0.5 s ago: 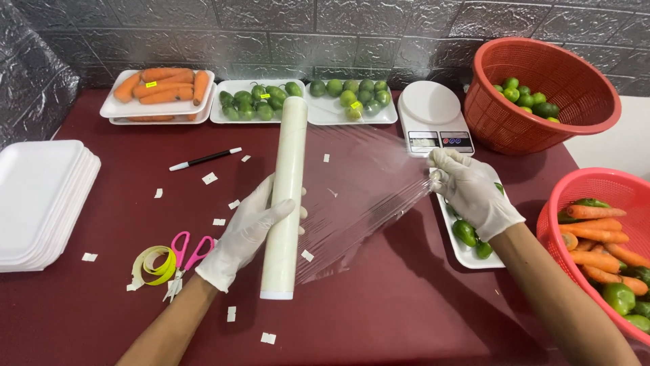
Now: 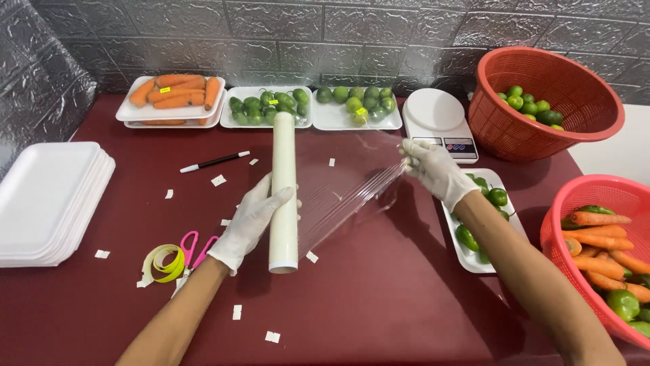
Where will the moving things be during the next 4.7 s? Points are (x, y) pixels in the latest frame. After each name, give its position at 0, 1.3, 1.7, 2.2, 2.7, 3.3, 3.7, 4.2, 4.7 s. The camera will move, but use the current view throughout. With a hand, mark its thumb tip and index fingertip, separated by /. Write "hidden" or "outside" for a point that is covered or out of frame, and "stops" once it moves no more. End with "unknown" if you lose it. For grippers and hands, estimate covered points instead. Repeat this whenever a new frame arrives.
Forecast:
roll of clear plastic wrap: (283, 191) (284, 216) (288, 224) (280, 234) (278, 235) (286, 234) (272, 235) stops
left hand: (298, 191)/(285, 171) (301, 220)/(266, 186) (304, 232)/(275, 193) (298, 238)/(270, 222) (293, 238)/(263, 211) (302, 244)/(324, 212) (325, 216)/(328, 189) (359, 168)/(359, 164) (361, 155)/(356, 158)
right hand: (403, 141)/(402, 145) (407, 261)/(411, 208) (383, 220)/(384, 186) (383, 276)/(368, 188) (346, 236)/(355, 169) (353, 237)/(365, 175) (385, 265)/(383, 247) (393, 267)/(389, 258) (407, 276)/(401, 268)

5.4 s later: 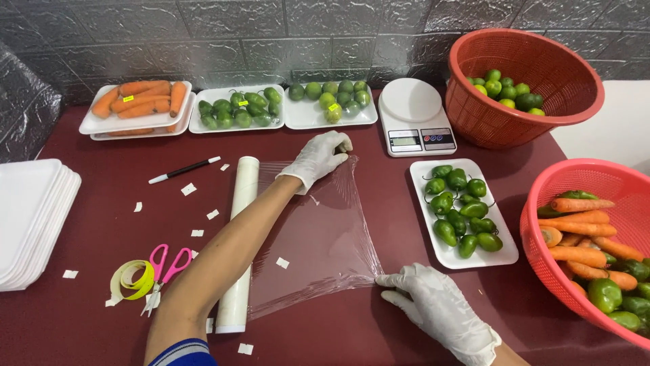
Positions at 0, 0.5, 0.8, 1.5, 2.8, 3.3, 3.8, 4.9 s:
roll of clear plastic wrap: (240, 242) (240, 242) (240, 242) (240, 242) (239, 242) (259, 237) (247, 242) (234, 243)
left hand: (344, 154)/(349, 152) (353, 158)/(353, 162) (354, 164)/(355, 161) (353, 161)/(354, 159) (288, 167)/(283, 162) (281, 160)/(276, 157) (296, 199)/(254, 160) (264, 218)/(249, 177)
right hand: (386, 293)/(378, 277) (386, 312)/(387, 279) (367, 257)/(378, 244) (327, 278)/(337, 211) (295, 264)/(315, 191) (296, 269)/(315, 190) (297, 269)/(315, 193) (295, 198)/(305, 171)

